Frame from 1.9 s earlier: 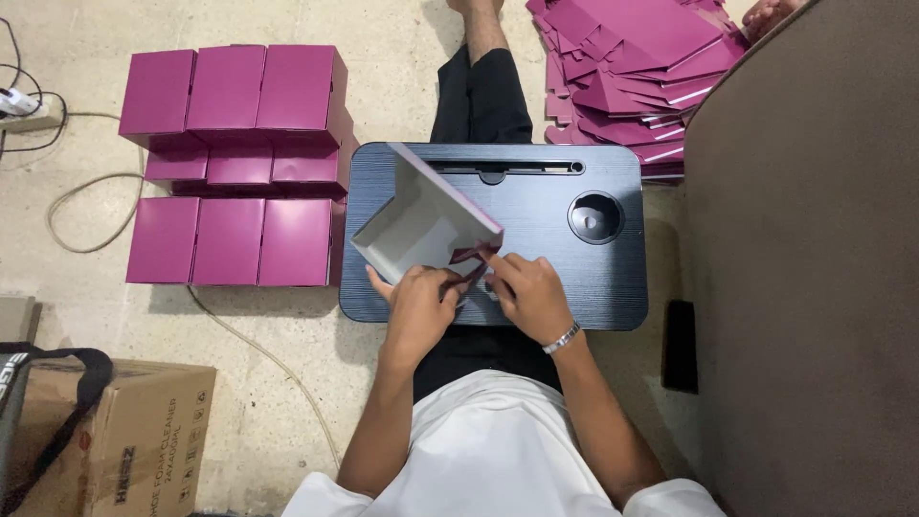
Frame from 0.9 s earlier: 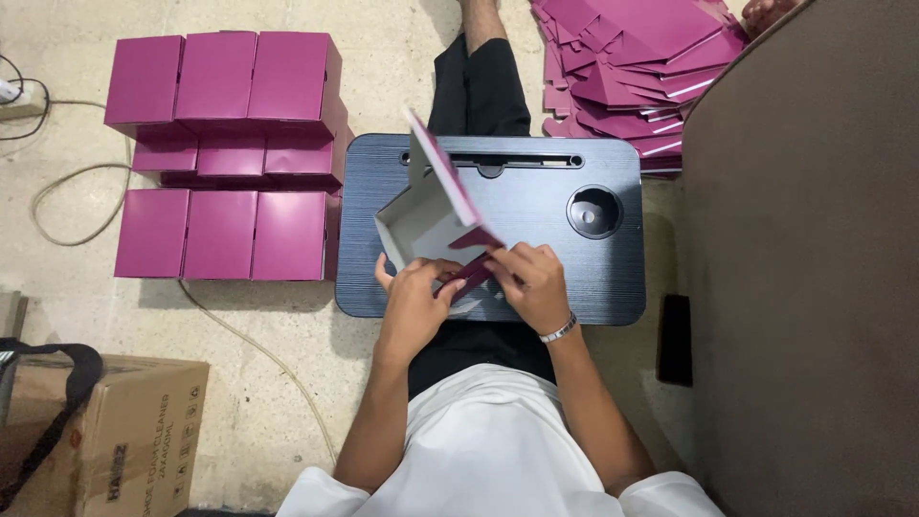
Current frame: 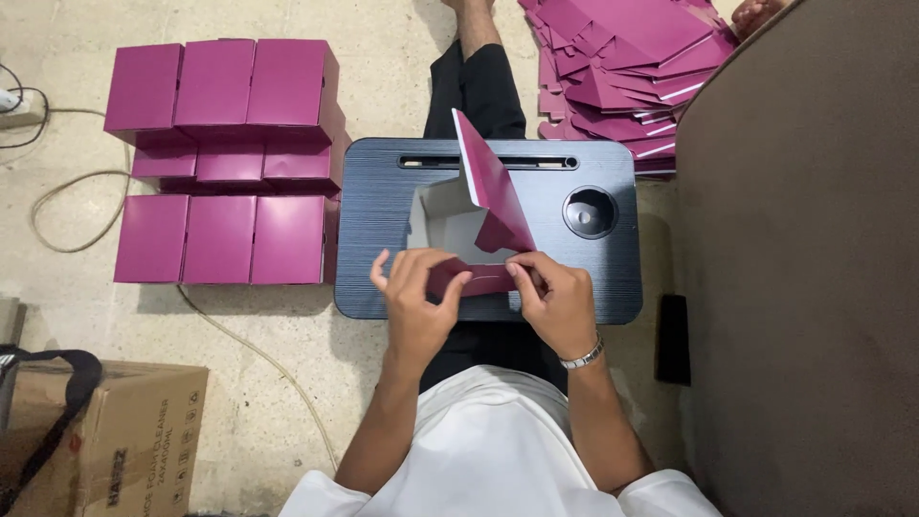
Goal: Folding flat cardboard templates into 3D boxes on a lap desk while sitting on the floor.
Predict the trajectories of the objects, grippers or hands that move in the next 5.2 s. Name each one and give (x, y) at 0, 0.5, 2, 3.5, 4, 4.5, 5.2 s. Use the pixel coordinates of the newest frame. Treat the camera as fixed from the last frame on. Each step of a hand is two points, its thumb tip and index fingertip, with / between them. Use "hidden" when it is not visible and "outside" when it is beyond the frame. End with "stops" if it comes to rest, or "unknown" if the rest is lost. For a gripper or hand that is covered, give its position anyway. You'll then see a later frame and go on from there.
magenta cardboard box: (468, 227) (479, 213) (479, 336) (460, 329) (463, 288) (469, 282) (463, 279)
left hand: (476, 271)/(458, 261) (498, 304)/(502, 271) (444, 293)/(448, 289) (399, 287)/(415, 296) (408, 264)/(408, 238) (381, 263)/(376, 240) (401, 261)/(384, 232)
right hand: (511, 267)/(505, 267) (502, 275)/(506, 278) (545, 290)/(529, 282) (505, 296)/(501, 290) (502, 259)/(497, 237) (541, 269)/(537, 238) (525, 267)/(533, 258)

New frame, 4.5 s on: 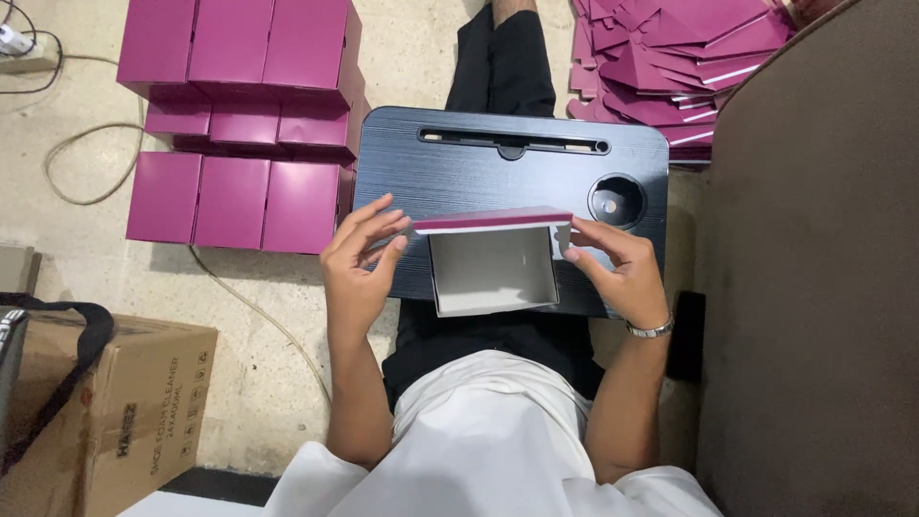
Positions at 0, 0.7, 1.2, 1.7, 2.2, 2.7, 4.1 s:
magenta cardboard box: (492, 260) (487, 256) (488, 243) (487, 241) (489, 240) (493, 226) (496, 227)
left hand: (402, 233)/(399, 210) (423, 233)/(408, 201) (423, 233)/(411, 201) (425, 231)/(414, 204) (425, 231)/(416, 204) (429, 239)/(429, 211) (453, 267)/(440, 205)
right hand: (569, 251)/(568, 219) (551, 249)/(561, 240) (551, 244)/(559, 235) (551, 232)/(556, 201) (556, 227)/(559, 194) (548, 231)/(548, 203) (531, 260)/(565, 193)

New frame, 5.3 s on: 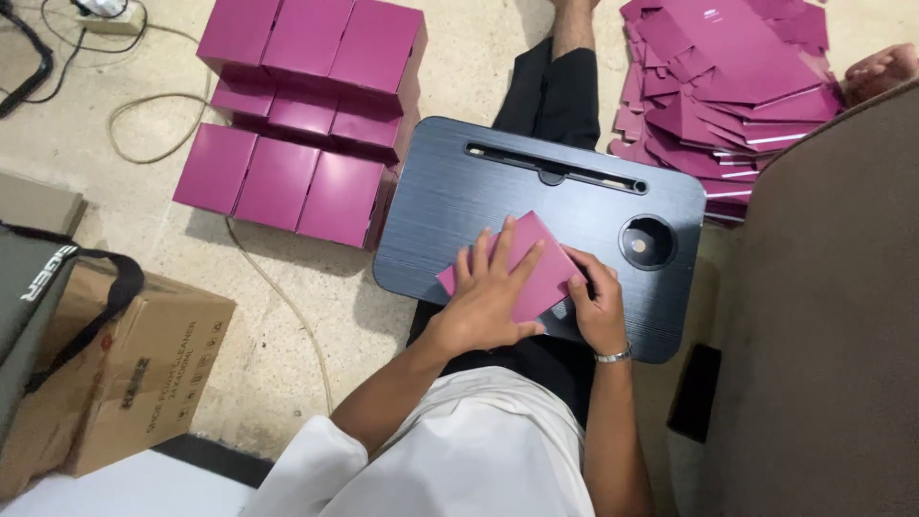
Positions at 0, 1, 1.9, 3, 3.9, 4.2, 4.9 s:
magenta cardboard box: (513, 269) (332, 212) (330, 210) (331, 215) (224, 182) (192, 187) (194, 182)
left hand: (534, 331)/(538, 244) (367, 229)/(332, 182) (367, 224)/(332, 178) (367, 228)/(328, 185) (263, 211)/(187, 149) (225, 210)/(176, 165) (221, 207)/(178, 162)

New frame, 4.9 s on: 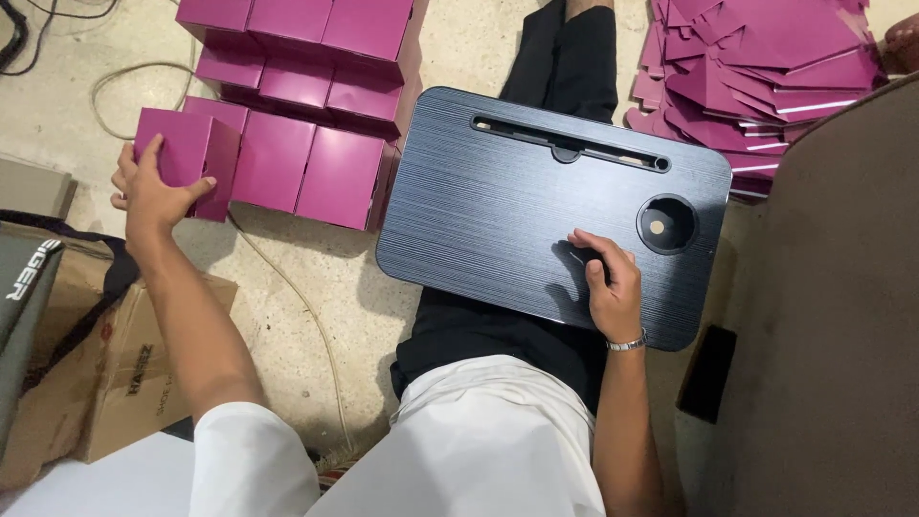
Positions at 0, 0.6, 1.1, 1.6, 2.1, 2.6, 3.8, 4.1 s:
flat magenta cardboard template: (771, 22) (771, 22) (771, 22) (759, 23) (752, 24) (747, 24) outside outside
left hand: (211, 189)/(162, 141) (214, 190)/(164, 141) (217, 180)/(159, 132) (440, 213)/(433, 162) (484, 215)/(485, 172) (491, 234)/(495, 190) (500, 234)/(503, 191) (499, 233)/(473, 164)
right hand: (583, 260)/(574, 232) (585, 259)/(576, 231) (584, 260)/(574, 231) (572, 236)/(568, 216) (662, 70)/(669, 55) (753, 83)/(764, 46) outside (750, 28)/(747, 24)

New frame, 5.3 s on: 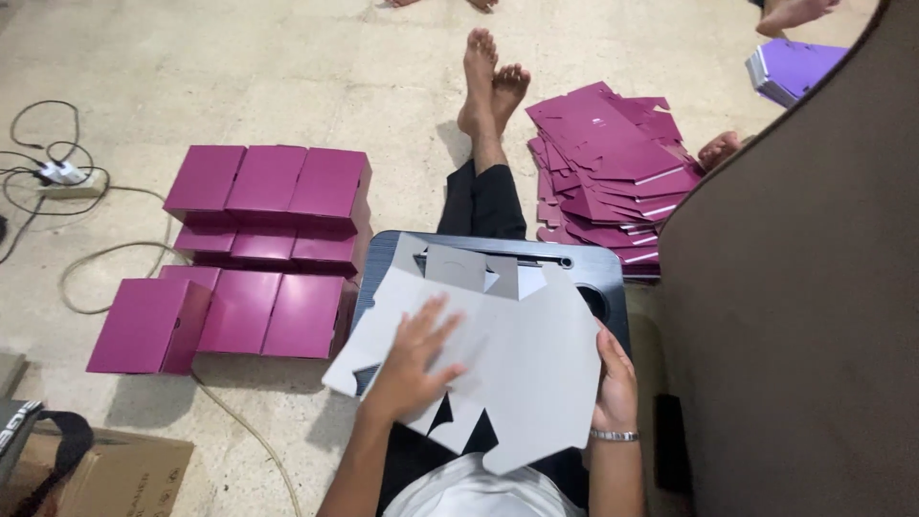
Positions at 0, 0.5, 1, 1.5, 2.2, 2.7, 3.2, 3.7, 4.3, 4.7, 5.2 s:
flat magenta cardboard template: (474, 352) (454, 338) (444, 332) (444, 327) (446, 326) (447, 323) (435, 320) (448, 315) stops
left hand: (466, 366)/(462, 314) (503, 394)/(503, 352) (457, 349)/(461, 308) (479, 342)/(468, 307) (479, 338)/(463, 305) (480, 339)/(465, 302) (420, 349)/(415, 303) (453, 346)/(443, 303) (460, 350)/(443, 312) (434, 347)/(434, 312) (390, 330)/(401, 277)
right hand: (605, 337)/(589, 319) (482, 358)/(483, 327) (468, 362)/(463, 326) (466, 421)/(488, 369) (475, 344)/(497, 307) (480, 329)/(501, 291) (518, 331)/(525, 299) (502, 343)/(515, 309) (517, 332)/(526, 296) (450, 364)/(463, 317) (448, 366)/(459, 320)

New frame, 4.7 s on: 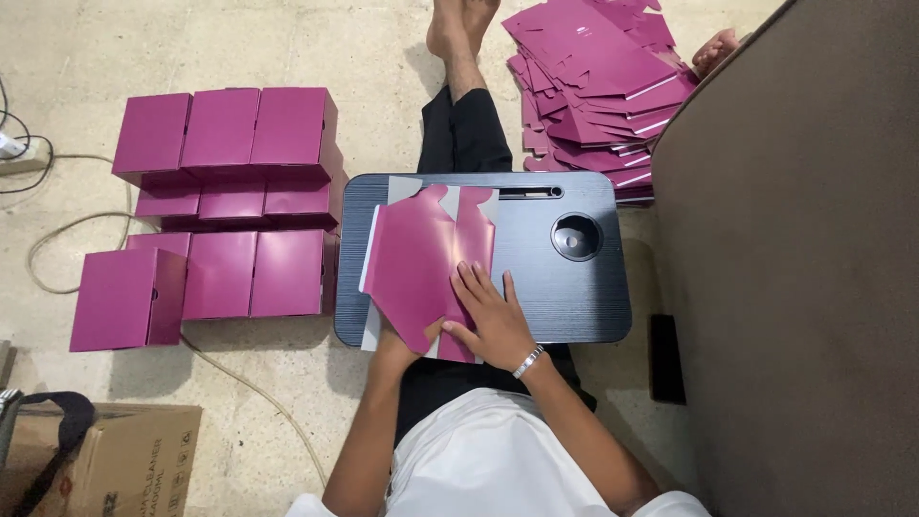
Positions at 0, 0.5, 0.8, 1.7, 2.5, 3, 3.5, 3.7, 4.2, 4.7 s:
flat magenta cardboard template: (429, 267) (430, 268) (433, 267) (429, 269) (426, 269) (426, 266) (419, 267) (416, 269) (420, 268) (416, 283)
left hand: (425, 308)/(421, 271) (374, 297)/(377, 240) (422, 286)/(425, 251) (405, 189)/(411, 188) (411, 206)/(420, 160) (419, 273)/(419, 242) (443, 280)/(441, 247) (444, 279)/(442, 248) (447, 280)/(444, 249) (413, 271)/(373, 228)
right hand: (442, 325)/(451, 274) (440, 327)/(448, 278) (442, 329)/(447, 278) (443, 340)/(443, 286) (445, 342)/(442, 290) (444, 337)/(441, 291) (462, 293)/(452, 257) (477, 235)/(481, 198) (469, 279)/(466, 242) (481, 321)/(492, 273)

